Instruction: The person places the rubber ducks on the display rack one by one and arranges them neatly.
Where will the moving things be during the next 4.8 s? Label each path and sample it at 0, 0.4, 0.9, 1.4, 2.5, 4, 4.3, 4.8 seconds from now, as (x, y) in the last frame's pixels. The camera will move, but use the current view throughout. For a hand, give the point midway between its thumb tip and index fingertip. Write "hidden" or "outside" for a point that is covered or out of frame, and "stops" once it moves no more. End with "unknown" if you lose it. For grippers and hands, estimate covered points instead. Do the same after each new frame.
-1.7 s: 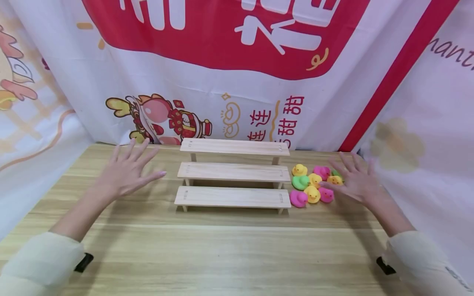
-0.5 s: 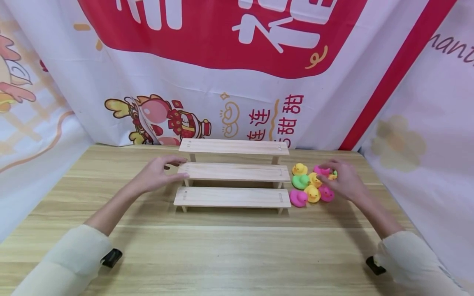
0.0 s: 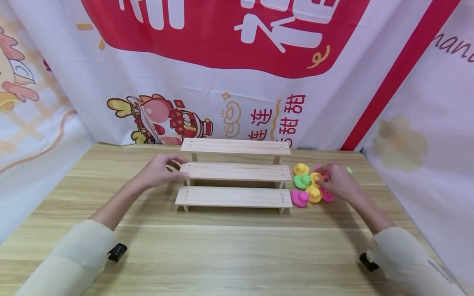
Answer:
yellow rubber duck: (316, 178) (316, 179) (316, 178) (314, 170) (310, 155) (281, 140) (271, 141) (256, 143)
right hand: (311, 178) (311, 178) (311, 177) (310, 170) (307, 153) (278, 139) (269, 139) (254, 141)

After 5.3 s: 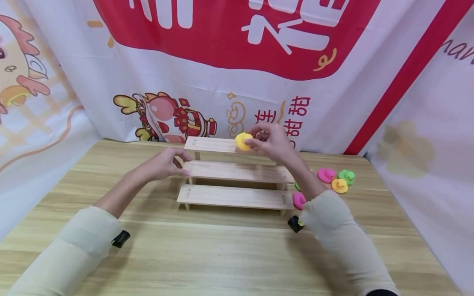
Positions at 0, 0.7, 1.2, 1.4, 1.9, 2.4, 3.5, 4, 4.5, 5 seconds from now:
yellow rubber duck: (244, 141) (225, 142) (214, 141) (211, 142) stops
right hand: (242, 139) (221, 140) (209, 139) (206, 138) (201, 137) (200, 136) (211, 133) (241, 142) (272, 146) (294, 152)

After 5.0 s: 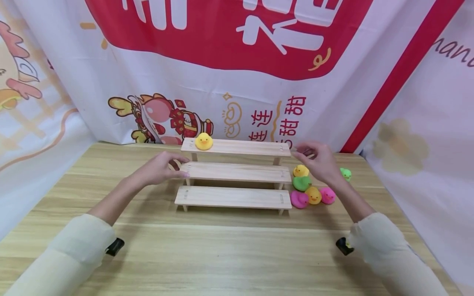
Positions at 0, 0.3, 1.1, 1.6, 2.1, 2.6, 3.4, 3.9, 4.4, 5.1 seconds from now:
green rubber duck: (301, 183) (301, 183) (301, 183) (301, 183) (301, 182) (301, 178) (302, 163) (304, 155) (304, 150) (294, 146)
right hand: (290, 151) (297, 158) (302, 180) (301, 181) (300, 180) (299, 177) (301, 164) (302, 154) (302, 150) (292, 144)

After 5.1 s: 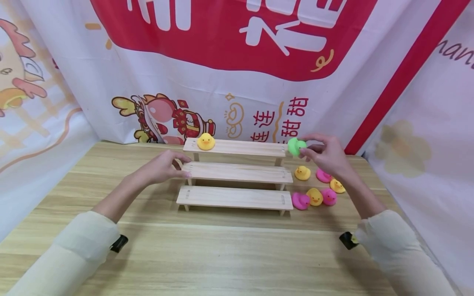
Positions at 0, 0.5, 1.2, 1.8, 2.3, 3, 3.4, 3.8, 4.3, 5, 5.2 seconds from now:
green rubber duck: (296, 147) (281, 143) (265, 142) (251, 142) (242, 144) stops
right hand: (294, 145) (279, 142) (263, 140) (247, 141) (237, 141) (235, 140) (234, 140) (235, 140) (247, 140) (272, 149) (281, 151)

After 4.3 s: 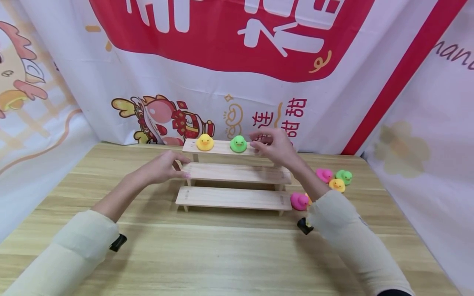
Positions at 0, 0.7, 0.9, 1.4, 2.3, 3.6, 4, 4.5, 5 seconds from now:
yellow rubber duck: (301, 172) (301, 172) (301, 172) (301, 172) (301, 175) (301, 171) (304, 165) (307, 150) (299, 143)
right hand: (246, 141) (270, 149) (279, 151) (294, 158) (295, 168) (299, 168) (299, 162) (302, 147) (294, 140)

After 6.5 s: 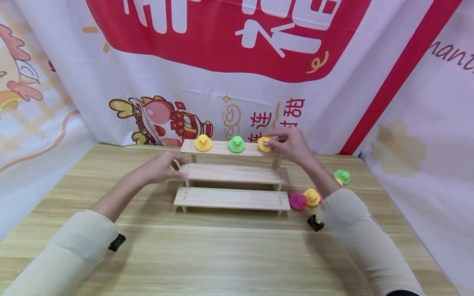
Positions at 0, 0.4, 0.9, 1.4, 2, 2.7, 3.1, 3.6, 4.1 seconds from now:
right hand: (260, 140) (260, 140) (260, 141) (260, 140) (262, 139) (287, 143) (306, 156) (317, 166) (318, 172)

